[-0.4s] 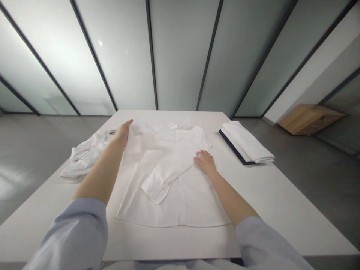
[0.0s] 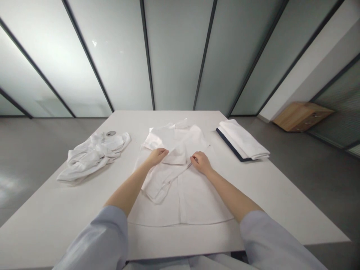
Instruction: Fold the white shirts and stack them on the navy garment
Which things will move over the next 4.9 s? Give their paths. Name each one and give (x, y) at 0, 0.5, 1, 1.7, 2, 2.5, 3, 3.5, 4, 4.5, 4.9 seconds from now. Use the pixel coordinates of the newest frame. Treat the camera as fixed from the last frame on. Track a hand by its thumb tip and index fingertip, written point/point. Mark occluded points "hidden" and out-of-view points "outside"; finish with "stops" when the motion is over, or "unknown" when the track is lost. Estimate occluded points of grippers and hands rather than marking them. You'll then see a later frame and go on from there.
white long-sleeved shirt: (176, 171) (176, 170) (177, 172) (178, 170) (179, 172) (178, 174) (177, 181) (177, 182) (177, 191) stops
left hand: (168, 150)/(167, 155) (165, 152)/(174, 160) (164, 161)/(165, 151) (145, 149)/(146, 145) (147, 151)/(146, 152) (154, 148)/(153, 143) (153, 152)/(151, 145) (153, 153)/(157, 148) (155, 147)/(154, 150) (166, 146)/(165, 140) (161, 140)/(159, 139)
right hand: (192, 158)/(191, 160) (166, 165)/(166, 159) (216, 158)/(216, 154) (219, 178)/(216, 175) (220, 164)/(217, 161) (200, 168)/(201, 160) (202, 168)/(202, 163) (198, 157)/(197, 153) (193, 155)/(195, 155) (182, 144)/(181, 141) (184, 138)/(185, 136)

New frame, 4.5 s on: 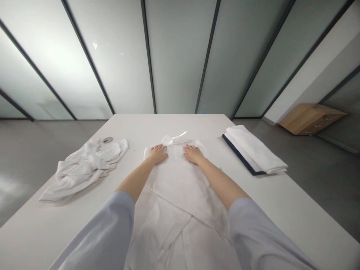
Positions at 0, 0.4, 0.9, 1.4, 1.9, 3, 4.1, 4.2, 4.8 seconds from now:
white long-sleeved shirt: (179, 205) (179, 204) (179, 202) (177, 205) (177, 203) (178, 162) (179, 162) (179, 160) (179, 155)
left hand: (167, 154)/(166, 147) (162, 148)/(160, 146) (160, 145)/(161, 142) (165, 152)/(166, 153) (180, 168)/(173, 157) (175, 166)/(168, 157) (161, 171)/(159, 172) (162, 172)/(161, 168) (171, 191)/(169, 172)
right hand: (185, 153)/(184, 148) (186, 146)/(188, 142) (190, 142)/(189, 140) (186, 145)/(184, 141) (180, 155)/(180, 147) (185, 162)/(188, 152) (194, 180)/(197, 176) (194, 180)/(196, 174) (190, 187)/(192, 177)

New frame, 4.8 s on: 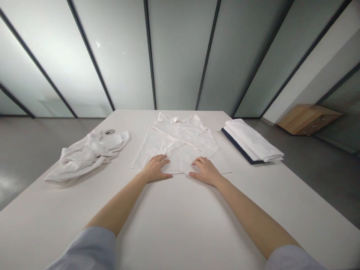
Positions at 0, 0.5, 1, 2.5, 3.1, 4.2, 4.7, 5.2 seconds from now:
white long-sleeved shirt: (179, 145) (180, 144) (180, 143) (178, 153) (179, 169) (177, 160) (176, 160) (175, 150)
left hand: (171, 177)/(170, 161) (172, 173)/(170, 168) (153, 162)/(160, 155) unknown
right hand: (189, 174)/(191, 166) (188, 172)/(188, 167) (205, 165)/(198, 159) (202, 146)/(202, 147) (219, 149)/(216, 151) (181, 148)/(186, 142) (188, 148)/(192, 145) (178, 154)/(178, 152)

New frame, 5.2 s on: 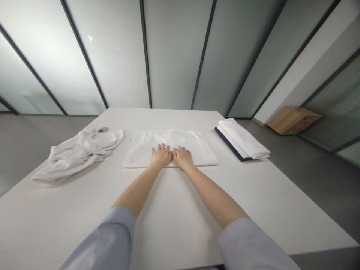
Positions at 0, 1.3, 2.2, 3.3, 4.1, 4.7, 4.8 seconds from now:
white long-sleeved shirt: (170, 149) (158, 144) (174, 160) (173, 166) (173, 167) (174, 163) (175, 160)
left hand: (171, 152)/(169, 146) (159, 154)/(152, 151) (157, 153)/(149, 150) (153, 146)/(145, 140) (158, 157)/(157, 146) (151, 145)/(148, 141) (152, 138)/(149, 134)
right hand: (173, 152)/(173, 150) (193, 154)/(191, 151) (192, 150)/(196, 149) (194, 149)/(191, 145) (195, 155)/(190, 146) (203, 141)/(201, 142) (202, 134)/(202, 135)

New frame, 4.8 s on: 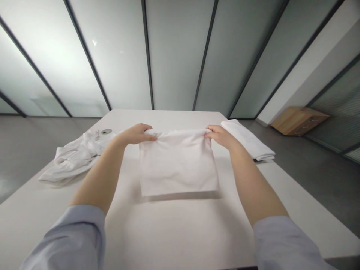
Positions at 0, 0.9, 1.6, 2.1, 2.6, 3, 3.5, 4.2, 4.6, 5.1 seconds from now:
white long-sleeved shirt: (178, 162) (174, 148) (175, 150) (175, 153) (172, 154) (175, 155) (175, 157) (175, 160) (186, 159) (228, 153)
left hand: (155, 140)/(152, 136) (154, 160)/(157, 152) (156, 159)/(158, 152) (154, 148)/(153, 152) (147, 151)/(149, 146) (162, 156)/(162, 148) (161, 155)/(154, 146) (161, 155)/(154, 144) (158, 151)/(151, 143) (158, 152)/(151, 144)
right hand: (205, 135)/(205, 137) (196, 162)/(191, 154) (193, 161)/(191, 155) (196, 150)/(197, 154) (194, 152)/(193, 147) (194, 156)/(188, 149) (188, 157)/(190, 157) (176, 159)/(178, 157) (192, 159)/(190, 156) (230, 146)/(236, 148)

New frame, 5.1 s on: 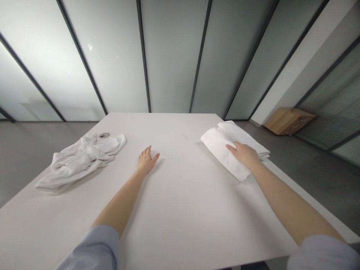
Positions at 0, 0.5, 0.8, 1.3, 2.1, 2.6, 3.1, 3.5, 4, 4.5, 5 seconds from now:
white long-sleeved shirt: (226, 153) (249, 131) (248, 133) (243, 136) (249, 136) stops
crumpled white shirt: (81, 160) (81, 160) (81, 160) (81, 160) (81, 160) (81, 160) (81, 160) (81, 160) (110, 150) (176, 155) (176, 146)
left hand: (157, 154)/(151, 146) (156, 157)/(151, 147) (156, 158)/(151, 148) (156, 158)/(152, 148) (155, 159)/(152, 150) (155, 159)/(153, 151) (149, 156)/(149, 151) (127, 155)/(117, 147) (134, 156)/(134, 153) (164, 164)/(166, 167) (166, 164)/(163, 155)
right hand: (227, 146)/(233, 148) (252, 123)/(257, 126) (250, 128)/(254, 130) (244, 129)/(249, 124) (187, 161)/(185, 158) (187, 161)/(185, 159) (187, 160)/(185, 159) (188, 160)/(186, 159) (187, 160)/(185, 159) (192, 155)/(191, 150) (187, 163)/(185, 156)

